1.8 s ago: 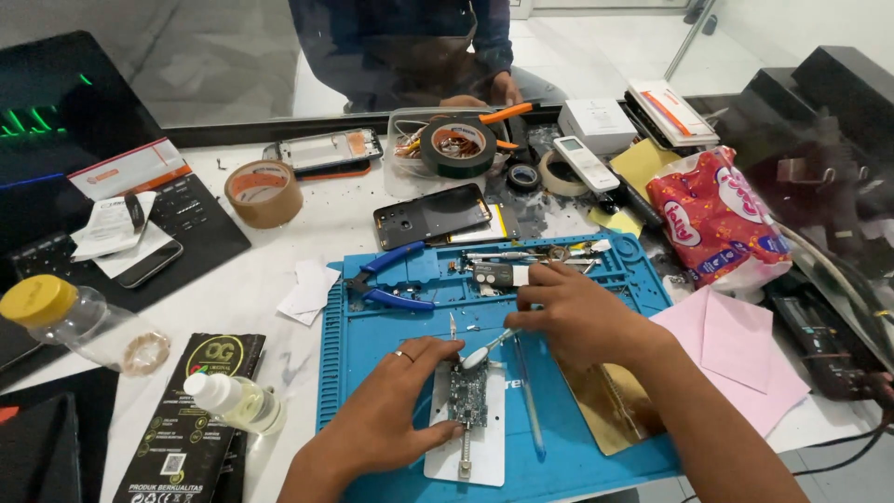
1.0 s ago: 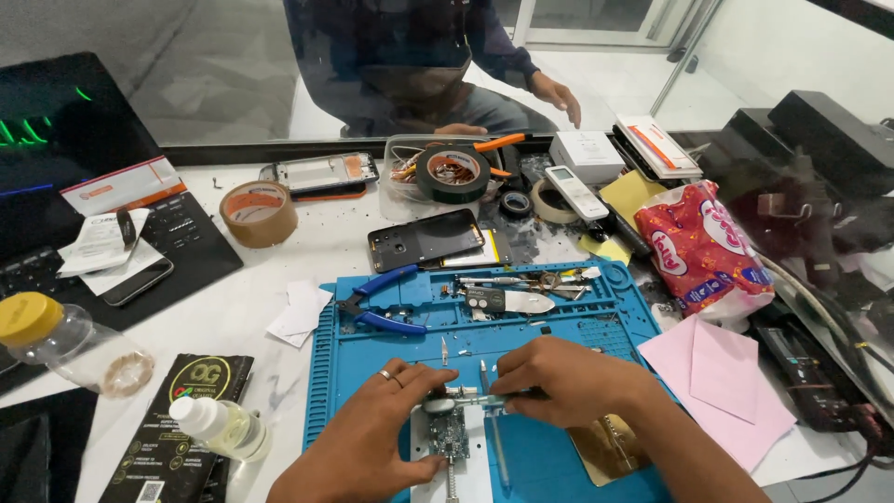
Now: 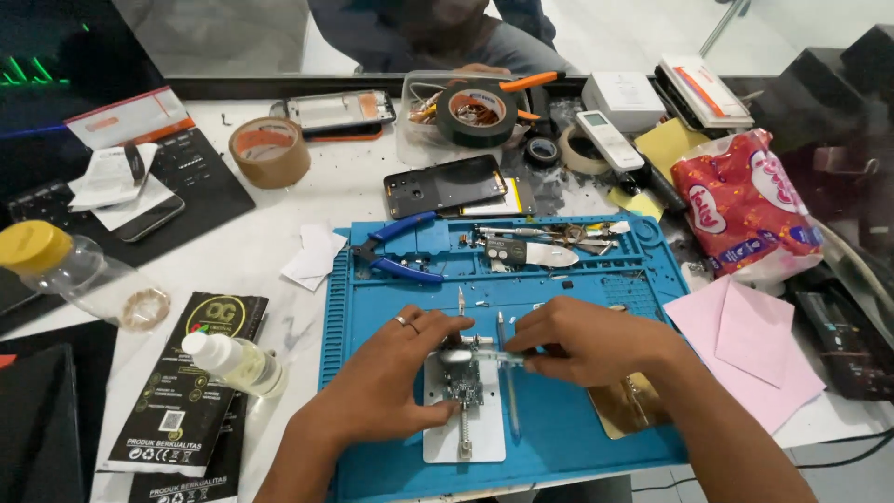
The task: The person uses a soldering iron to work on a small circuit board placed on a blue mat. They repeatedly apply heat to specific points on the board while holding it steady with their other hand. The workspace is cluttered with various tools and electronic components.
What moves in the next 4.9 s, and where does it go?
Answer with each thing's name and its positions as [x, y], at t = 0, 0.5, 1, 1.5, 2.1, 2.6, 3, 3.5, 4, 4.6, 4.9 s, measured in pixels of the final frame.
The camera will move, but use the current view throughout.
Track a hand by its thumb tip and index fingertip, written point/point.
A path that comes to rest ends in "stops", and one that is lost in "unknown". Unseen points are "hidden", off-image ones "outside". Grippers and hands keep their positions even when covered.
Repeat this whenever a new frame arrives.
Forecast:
toothbrush: [507, 358] [506, 357] [533, 308] [533, 307] [536, 312] [546, 291] [529, 296] [509, 357] [512, 342] [508, 375] [505, 392]
left hand: [457, 408]/[473, 321] [454, 411]/[471, 321] [496, 403]/[448, 265] [500, 413]/[457, 272] [508, 407]/[473, 277] [552, 342]/[483, 236] [510, 305]/[431, 229] [491, 428]/[466, 294] [477, 413]/[470, 316] stops
right hand: [525, 365]/[506, 364] [525, 364]/[495, 354] [533, 308]/[504, 298] [532, 307]/[508, 296] [532, 308]/[516, 304] [548, 289]/[526, 269] [532, 303]/[504, 283] [522, 354]/[506, 348] [514, 359]/[513, 362] [514, 372]/[535, 380] [515, 387]/[536, 390]

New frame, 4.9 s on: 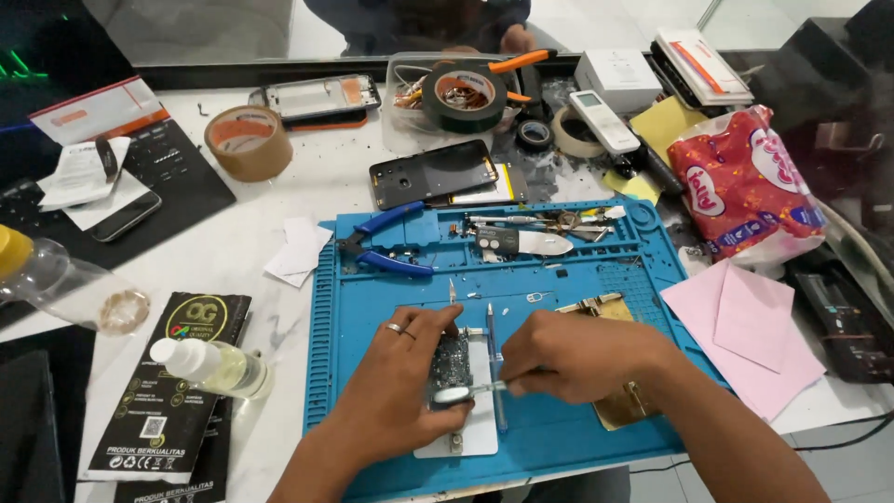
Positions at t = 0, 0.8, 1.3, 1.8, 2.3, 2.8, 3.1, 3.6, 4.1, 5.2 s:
toothbrush: [500, 386] [503, 357] [501, 355] [501, 350] [503, 346] [520, 315] [564, 275] [541, 279] [534, 289] [509, 301]
right hand: [510, 380]/[532, 382] [512, 363]/[499, 364] [505, 363]/[505, 367] [505, 358]/[511, 363] [505, 352]/[506, 356] [524, 320]/[522, 325] [559, 278]/[557, 289] [541, 285]/[553, 292] [535, 293]/[555, 303] [511, 307]/[505, 302]

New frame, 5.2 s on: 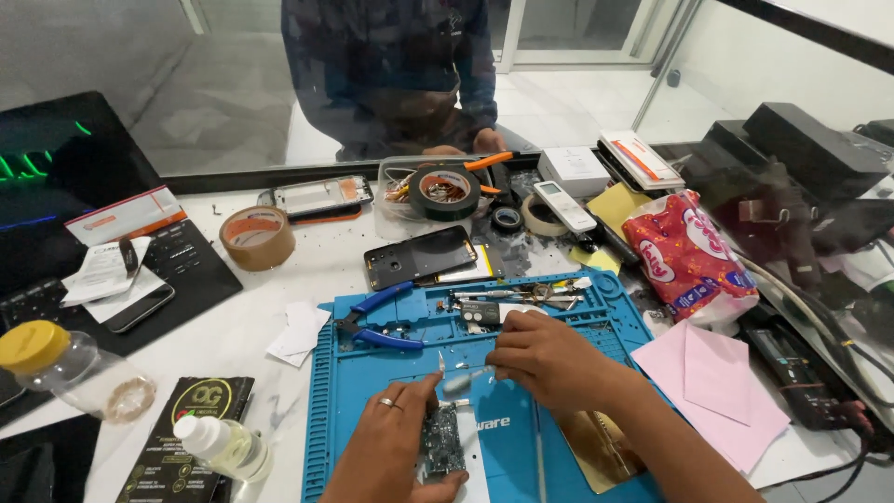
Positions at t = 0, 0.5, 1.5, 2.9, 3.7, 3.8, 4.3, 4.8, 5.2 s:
toothbrush: [492, 369] [478, 372] [468, 383] [855, 305] [482, 396] [481, 400] [482, 408] [518, 361] [496, 374]
circuit board clamped in white holder: [450, 454] [449, 469] [450, 472] [449, 466] [445, 469] [446, 472] [445, 473] stops
left hand: [466, 476]/[439, 381] [467, 483]/[431, 362] [469, 493]/[443, 367] [465, 463]/[435, 373] [459, 481]/[419, 359] [461, 490]/[428, 365] [458, 494]/[437, 377] [458, 495]/[437, 380] [453, 501]/[442, 382]
right hand: [494, 374]/[488, 369] [489, 373]/[469, 383] [475, 385]/[464, 392] outside [489, 403]/[491, 399] [489, 404]/[488, 399] [488, 413]/[490, 410] [523, 366]/[524, 367] [502, 390]/[495, 375]

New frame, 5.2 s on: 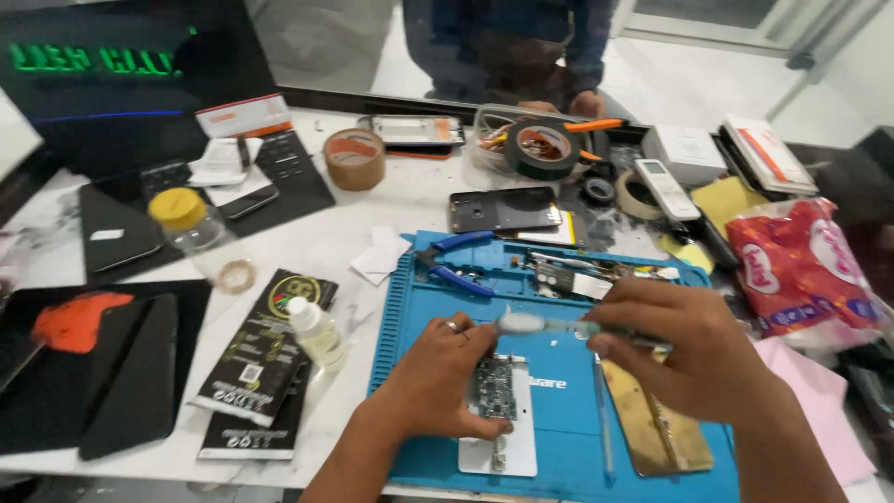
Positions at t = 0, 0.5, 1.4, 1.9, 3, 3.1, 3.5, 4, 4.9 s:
toothbrush: [587, 328] [528, 386] [530, 343] [542, 342] [598, 285] [631, 264] outside [703, 224] [550, 323]
left hand: [505, 434]/[514, 328] [509, 432]/[516, 336] [507, 420]/[496, 304] [510, 423]/[502, 318] [507, 424]/[497, 318] [508, 424]/[497, 318] [510, 427]/[500, 319] [506, 424]/[498, 319] [512, 419]/[489, 320]
right hand: [590, 344]/[584, 328] [540, 397]/[529, 374] [549, 338]/[534, 335] [569, 343]/[552, 348] [614, 290]/[600, 287] [645, 269]/[632, 255] outside [729, 243]/[712, 232] [560, 334]/[552, 335]

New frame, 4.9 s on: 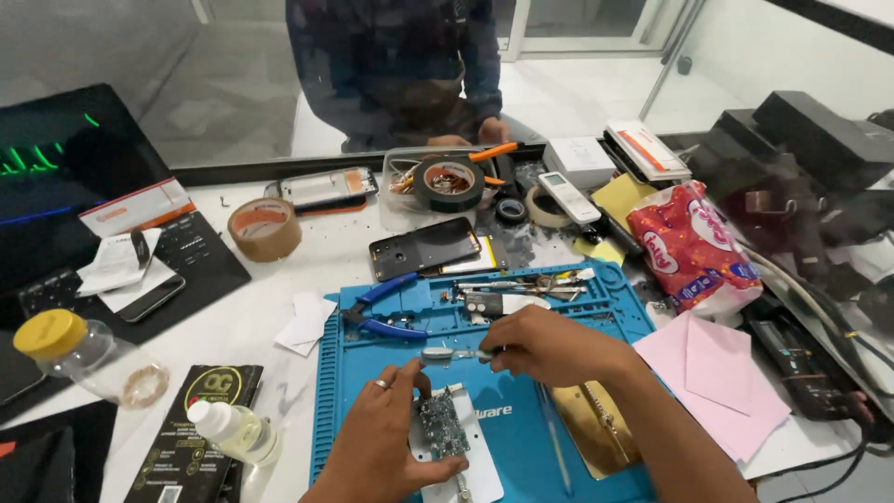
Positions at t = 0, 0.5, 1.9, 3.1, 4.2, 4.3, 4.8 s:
toothbrush: [482, 354] [472, 369] [471, 380] [484, 382] [482, 372] [486, 365] [463, 385]
left hand: [466, 460]/[426, 364] [465, 460]/[425, 348] [272, 302]/[200, 174] [471, 462]/[449, 370] [468, 465]/[437, 357] [457, 459]/[405, 343] [474, 480]/[419, 383]
right hand: [493, 362]/[487, 364] [491, 366]/[473, 363] [489, 372]/[487, 386] [514, 368]/[504, 384] [511, 363]/[494, 376] [520, 356]/[504, 371] [505, 370]/[482, 380]

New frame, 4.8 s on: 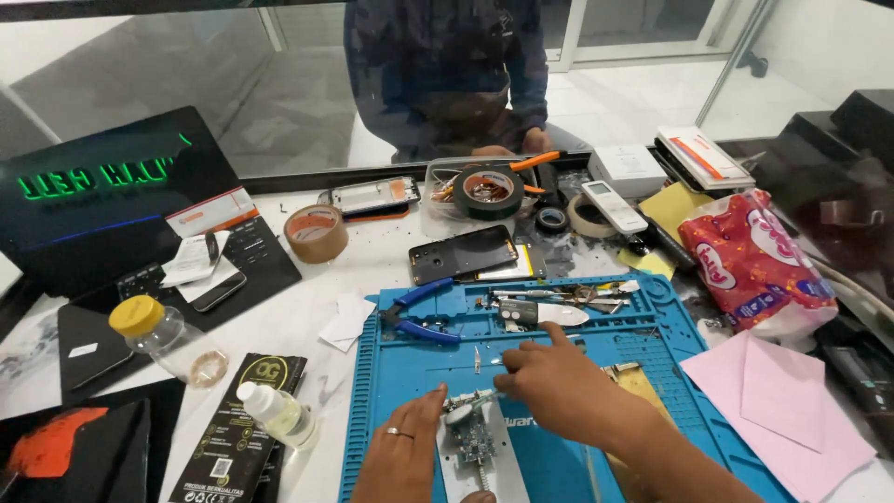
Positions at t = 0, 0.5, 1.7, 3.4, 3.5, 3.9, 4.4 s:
toothbrush: [492, 394] [498, 389] [509, 380] [497, 410] [513, 386] [506, 398] [505, 408]
left hand: [497, 489]/[447, 387] [482, 445]/[421, 351] [470, 463]/[448, 399] unknown
right hand: [534, 382]/[511, 390] [534, 375]/[516, 384] [551, 374]/[520, 378] [534, 394]/[515, 407] [551, 371]/[531, 382] [547, 384]/[532, 396] [549, 391]/[519, 402]

